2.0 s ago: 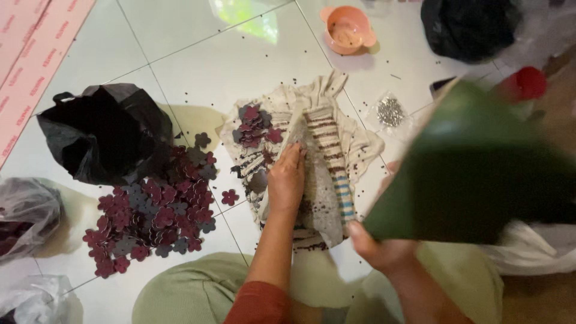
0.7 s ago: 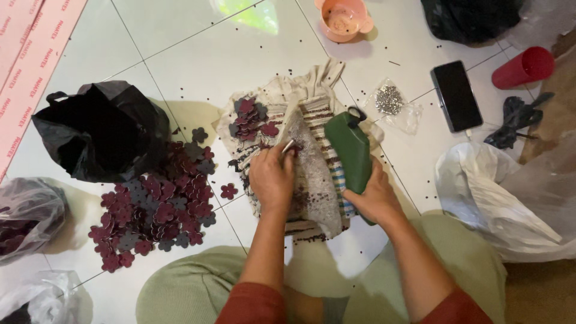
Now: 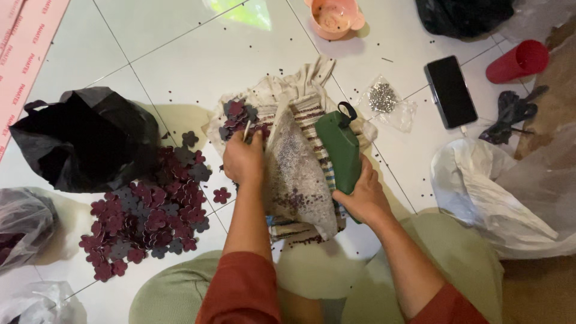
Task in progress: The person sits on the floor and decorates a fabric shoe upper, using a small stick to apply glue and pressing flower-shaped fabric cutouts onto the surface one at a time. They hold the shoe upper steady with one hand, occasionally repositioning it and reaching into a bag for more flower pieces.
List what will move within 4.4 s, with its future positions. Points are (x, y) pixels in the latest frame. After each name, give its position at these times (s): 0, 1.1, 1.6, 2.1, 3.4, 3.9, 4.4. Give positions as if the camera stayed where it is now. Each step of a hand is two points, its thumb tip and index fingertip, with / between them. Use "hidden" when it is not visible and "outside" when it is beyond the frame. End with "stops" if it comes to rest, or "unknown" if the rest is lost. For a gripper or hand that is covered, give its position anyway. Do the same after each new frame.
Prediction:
green plastic shoe last with black loop: (341, 151) (339, 152) (339, 151) (338, 150) (311, 158) (302, 151) (396, 141)
thin metal punch stick: (247, 131) (268, 143) (257, 141) (264, 141) hidden hidden (283, 133)
maroon flower cutout: (264, 131) (286, 146) (283, 146) (283, 146) hidden hidden hidden
left hand: (258, 133)/(248, 135) (279, 146)/(269, 147) (266, 138)/(264, 129) (273, 140)/(273, 133) (285, 148)/(284, 137) stops
right hand: (335, 195)/(366, 154) (334, 196)/(365, 153) (334, 195)/(366, 153) (334, 195)/(365, 153) (317, 213)/(344, 153) (315, 203)/(333, 154) (314, 204)/(343, 147)

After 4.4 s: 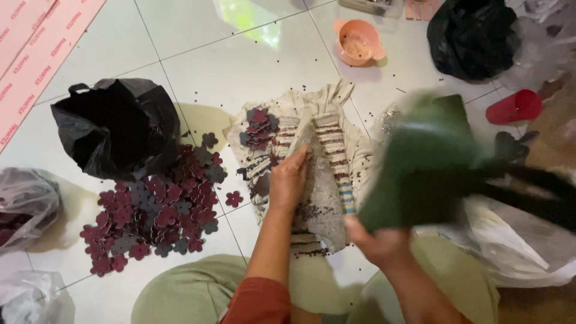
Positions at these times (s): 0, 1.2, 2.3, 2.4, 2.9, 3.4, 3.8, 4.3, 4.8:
green plastic shoe last with black loop: (423, 167) (365, 168) (366, 164) (368, 164) (367, 164) (365, 164) (360, 165) (359, 167) (345, 198)
thin metal punch stick: (304, 148) (301, 156) (247, 163) (245, 167) (247, 165) (246, 169) (243, 168) (241, 165) (235, 160)
left hand: (306, 159)/(306, 147) (301, 159)/(294, 150) (253, 161)/(254, 161) (250, 159)/(253, 159) (250, 161)/(258, 159) (250, 160)/(257, 160) (247, 162)/(254, 159) (238, 165)/(245, 161) (233, 160)/(240, 155)
right hand: (337, 217)/(371, 167) (355, 201)/(389, 172) (355, 187)/(387, 171) (355, 187)/(389, 173) (352, 186)/(387, 172) (349, 185)/(386, 170) (347, 184)/(383, 168) (348, 190)/(381, 175) (327, 219)/(363, 211)

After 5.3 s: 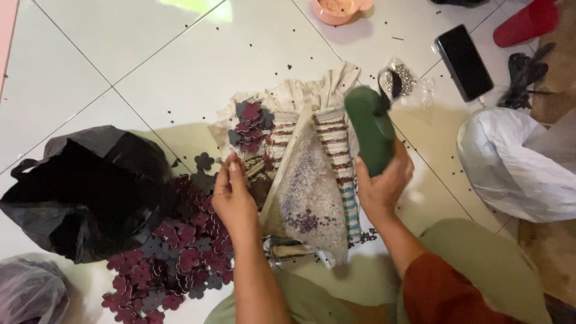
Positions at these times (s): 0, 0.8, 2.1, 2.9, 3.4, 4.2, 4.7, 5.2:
green plastic shoe last with black loop: (371, 131) (350, 127) (350, 127) (349, 130) (347, 131) (349, 125) (417, 118) (352, 180)
thin metal punch stick: (230, 168) (230, 156) (249, 162) (283, 160) (283, 161) (314, 163) (310, 153) (311, 152)
maroon flower cutout: hidden (248, 109) (303, 166) (308, 164) stops
left hand: (234, 164)/(235, 153) (231, 151)/(229, 140) (254, 160)/(249, 150) (289, 164)/(292, 164) (292, 165)/(292, 162) (305, 173)/(312, 155) (304, 167)/(310, 149) (308, 169)/(313, 156)
right hand: (356, 162)/(393, 139) (246, 116)/(247, 102) (310, 168)/(309, 156) (369, 174)/(377, 145) (367, 166)/(376, 136) (350, 173)/(378, 123) (388, 200)/(417, 144) (359, 232)/(384, 171)

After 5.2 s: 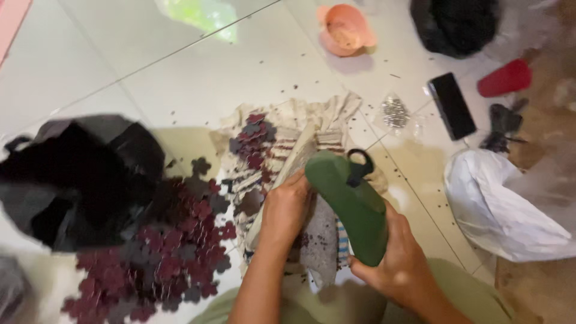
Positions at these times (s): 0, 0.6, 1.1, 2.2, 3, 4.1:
green plastic shoe last with black loop: (351, 203) (483, 253) (500, 266) (352, 160) (358, 158) (358, 158)
thin metal punch stick: (312, 172) (313, 171) (314, 173) (295, 172) (240, 161) (230, 161)
maroon flower cutout: (307, 183) (307, 183) (307, 183) (307, 183) (307, 183) (290, 171)
left hand: (307, 188)/(313, 176) (308, 183)/(312, 171) (309, 183)/(312, 169) (300, 179)/(301, 174) (247, 162)/(249, 155) (242, 163)/(243, 150)
right hand: (353, 257)/(382, 197) (375, 261)/(410, 195) (378, 266)/(416, 204) (348, 203)/(378, 158) (316, 189)/(319, 164) (298, 168)/(298, 168)

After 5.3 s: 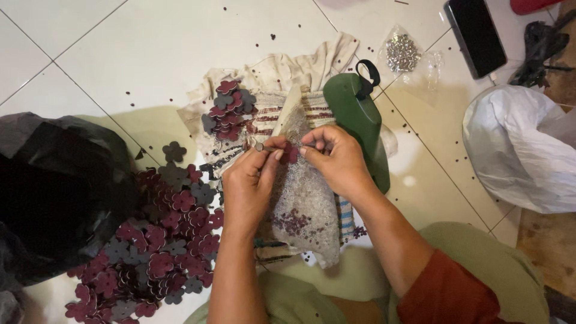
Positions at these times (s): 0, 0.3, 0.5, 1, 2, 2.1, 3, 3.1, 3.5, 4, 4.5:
green plastic shoe last with black loop: (357, 121) (357, 121) (355, 118) (362, 117) (314, 166) (315, 163) (530, 254) (496, 184) (365, 127) (355, 126) (355, 126)
thin metal punch stick: (268, 149) (277, 152) (286, 154) (294, 149) hidden hidden (298, 142) (298, 144) (292, 143) (271, 147) (250, 142)
left hand: (277, 154)/(278, 148) (283, 156)/(284, 149) (286, 156)/(290, 147) (286, 162)/(292, 142) (293, 160)/(290, 155) (293, 156)/(288, 152) (293, 153)/(292, 143) (293, 153)/(291, 143) (292, 152)/(289, 139) (280, 151)/(282, 139) (255, 142)/(254, 138)
right hand: (303, 152)/(307, 145) (307, 150)/(310, 138) (349, 149)/(372, 119) (353, 170)/(385, 121) (326, 220)/(352, 157) (335, 222)/(359, 158) (387, 244)/(435, 144) (352, 221)/(399, 138) (352, 165)/(388, 131) (310, 161)/(310, 131) (306, 155)/(307, 135)

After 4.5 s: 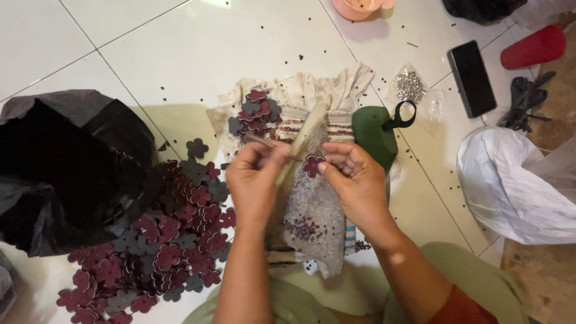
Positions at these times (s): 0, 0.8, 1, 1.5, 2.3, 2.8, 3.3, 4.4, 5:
green plastic shoe last with black loop: (375, 142) (375, 142) (375, 142) (375, 142) (375, 142) (375, 142) (384, 154) (368, 129) (358, 124)
thin metal punch stick: (275, 148) (190, 148) (198, 146) (244, 137) (272, 149) (268, 151) (296, 185) (296, 200) (296, 200)
maroon flower cutout: (313, 166) (263, 110) hidden hidden hidden hidden hidden hidden hidden
maroon flower cutout: hidden hidden hidden (300, 131) (315, 159) stops
left hand: (281, 149)/(280, 145) (194, 142)/(188, 129) (201, 139)/(196, 126) (252, 139)/(252, 126) (276, 146)/(277, 136) (284, 155)/(277, 150) (312, 198)/(288, 179) (249, 155)/(245, 149) (261, 162)/(240, 153)
right hand: (322, 167)/(325, 149) (270, 118)/(266, 106) (267, 111)/(267, 103) (307, 136)/(307, 130) (326, 170)/(325, 159) (371, 182)/(404, 161) (364, 174)/(387, 148) (349, 162)/(382, 135) (346, 159)/(372, 125)

